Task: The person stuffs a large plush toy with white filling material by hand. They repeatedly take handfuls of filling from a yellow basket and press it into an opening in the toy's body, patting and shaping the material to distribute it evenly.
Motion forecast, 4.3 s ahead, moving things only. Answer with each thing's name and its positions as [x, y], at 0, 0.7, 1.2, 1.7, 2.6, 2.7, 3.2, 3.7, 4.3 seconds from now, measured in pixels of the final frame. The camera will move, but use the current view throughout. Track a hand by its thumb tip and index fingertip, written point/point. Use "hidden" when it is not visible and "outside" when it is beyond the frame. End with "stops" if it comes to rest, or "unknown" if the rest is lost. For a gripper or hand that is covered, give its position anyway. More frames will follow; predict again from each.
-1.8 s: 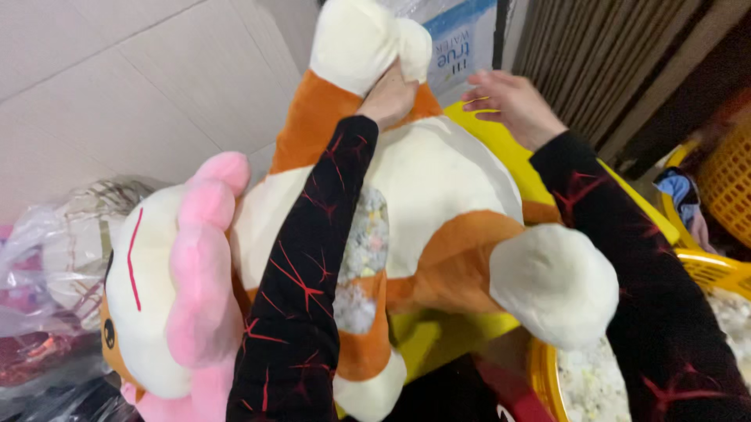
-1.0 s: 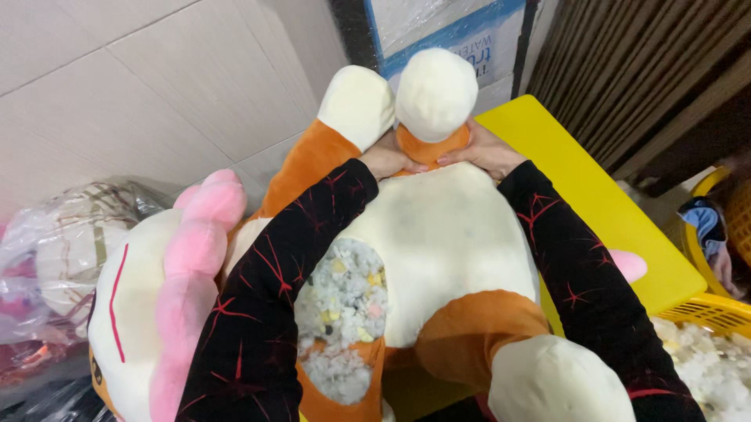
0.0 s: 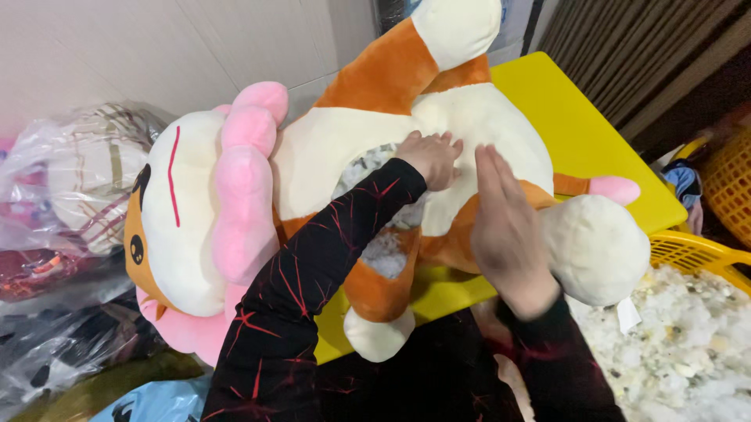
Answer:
orange and cream plush lion with pink mane: [370, 188] [380, 166] [344, 190] [345, 202] [325, 189] [321, 183] [348, 162] [348, 156] [334, 191]
left hand: [457, 174]/[457, 144] [452, 140]/[454, 115] [322, 295]/[357, 267] [381, 313]/[359, 250] [206, 248]/[142, 195] [202, 246]/[139, 214] [267, 253]/[276, 244] [273, 249]/[265, 245] [310, 235]/[298, 204]
right hand: [490, 200]/[482, 146] [467, 139]/[474, 138] [401, 213]/[391, 167] [427, 292]/[417, 230] [286, 250]/[255, 227] [284, 248]/[252, 222] [240, 233]/[222, 206] [271, 275]/[254, 235] [341, 226]/[331, 194]

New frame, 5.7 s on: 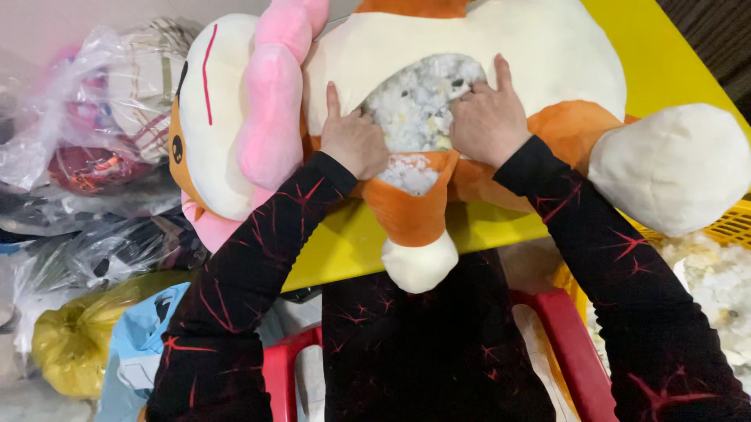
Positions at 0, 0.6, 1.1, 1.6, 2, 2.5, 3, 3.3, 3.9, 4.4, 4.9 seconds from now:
orange and cream plush lion with pink mane: [417, 105] [416, 96] [426, 108] [429, 107] [433, 123] [405, 103] [397, 101] [422, 93] [413, 120] [411, 114] [428, 101]
left hand: [376, 148]/[365, 147] [387, 41]/[346, 7] [369, 22]/[367, 13] [382, 50]/[378, 31] [331, 41]/[331, 23] [359, 26]/[359, 13] [382, 127]/[386, 77] [472, 122]/[478, 98] [405, 154]/[396, 146] [404, 146]/[409, 138] [416, 62]/outside
right hand: [461, 120]/[469, 121] [403, 150]/[370, 119] [392, 148]/[386, 139] [395, 173]/[393, 170] [409, 163]/[403, 161] [413, 137]/[387, 141] [457, 157]/[441, 89] [491, 117]/[521, 66] [489, 115]/[515, 81] [485, 116]/[507, 78] [453, 66]/outside

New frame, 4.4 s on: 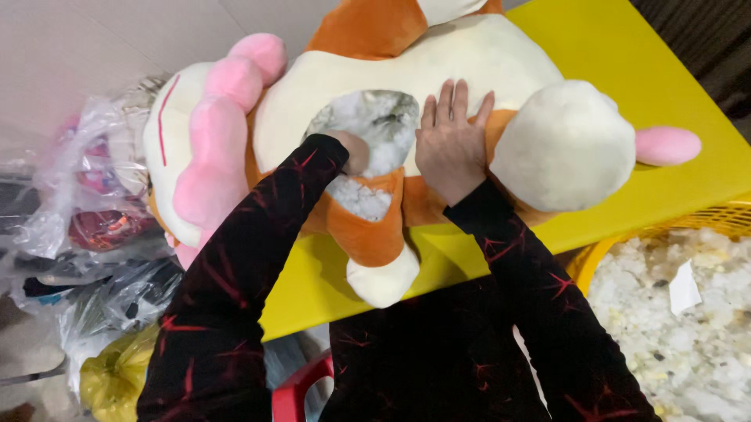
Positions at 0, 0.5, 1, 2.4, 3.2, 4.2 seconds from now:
left hand: [360, 164]/[368, 156] [350, 90]/[297, 16] [306, 99]/[285, 32] [359, 117]/[343, 73] [308, 237]/[320, 226] [380, 280]/[389, 276]
right hand: [420, 131]/[434, 95] [382, 90]/[423, 7] [411, 109]/[424, 36] [395, 116]/[414, 69] [389, 196]/[391, 136] [389, 222]/[387, 174]

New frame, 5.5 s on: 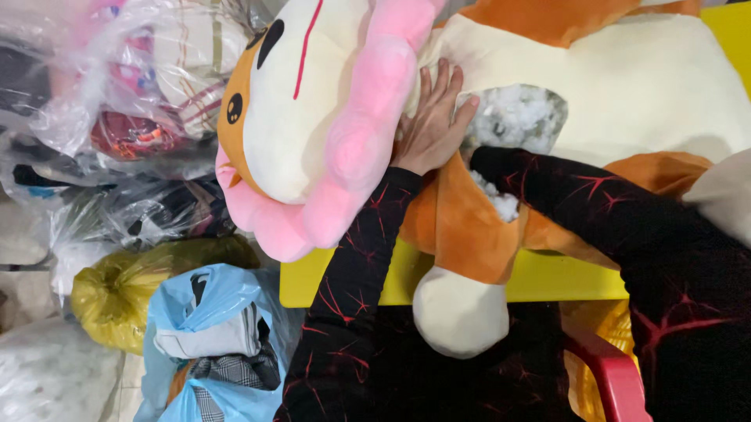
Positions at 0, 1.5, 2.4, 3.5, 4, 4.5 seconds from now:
orange and cream plush lion with pink mane: [502, 127] [505, 105] [519, 104] [524, 109] [519, 108] [516, 98]
left hand: [475, 102]/[457, 68] [517, 104]/[508, 98] [558, 118]/[569, 115] [435, 129]/[400, 95] [478, 128]/[515, 109] [501, 71]/[496, 23]
right hand: [460, 182]/[443, 177] [592, 125]/[624, 85] [629, 117]/[643, 78] [581, 226]/[574, 187] [562, 163]/[554, 136] [525, 169]/[540, 159]

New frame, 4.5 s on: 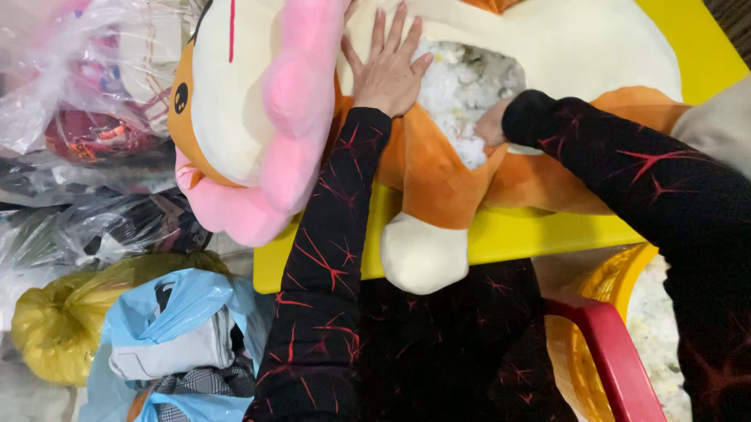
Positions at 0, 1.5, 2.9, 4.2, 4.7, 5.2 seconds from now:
orange and cream plush lion with pink mane: [458, 88] [494, 86] [514, 90] [475, 77] [459, 91] [468, 84]
left hand: [430, 56]/[418, 17] [521, 105]/[522, 85] [747, 392]/[748, 379] [473, 102]/[495, 44] [449, 99]/[445, 103] [507, 85]/[527, 59]
right hand: [479, 152]/[492, 142] [606, 114]/[587, 87] [726, 417]/outside [556, 66]/[543, 22] [509, 117]/[511, 115] [588, 144]/[568, 117]

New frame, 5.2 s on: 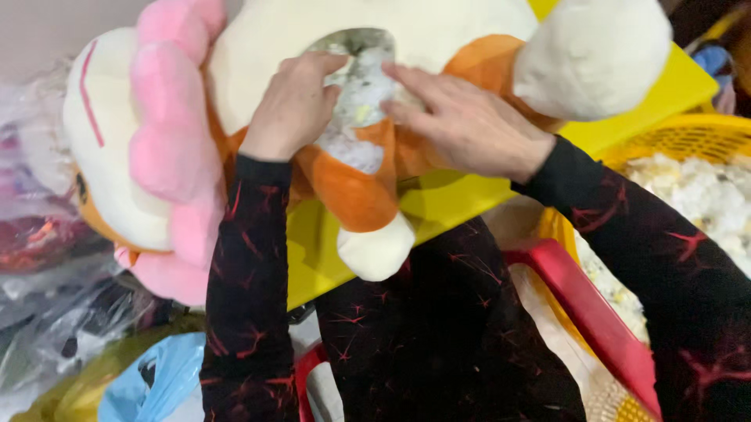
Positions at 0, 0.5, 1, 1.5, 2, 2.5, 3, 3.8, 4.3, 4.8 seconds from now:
orange and cream plush lion with pink mane: [346, 76] [313, 79] [313, 79] [313, 79] [313, 79] [313, 79] [313, 79] [368, 57] [369, 74] [352, 72]
handful of white filling: hidden hidden [627, 295] [712, 294] [719, 286] [721, 301] [691, 256] [359, 44] [362, 67] [368, 79]
left hand: [338, 86]/[346, 55] [670, 258]/[692, 247] [644, 306]/[657, 285] [708, 320]/[709, 272] [702, 277]/[713, 264] [710, 283]/[705, 271] [682, 256]/[708, 237] [318, 104]/[337, 33] [358, 92]/[352, 74] [345, 79]/[365, 29]
right hand: [427, 126]/[393, 107] outside [603, 300]/[603, 292] [687, 313]/[728, 281] outside [725, 328]/outside [690, 283]/[700, 231] [391, 40]/outside [376, 77]/[372, 64] [412, 94]/[412, 87]

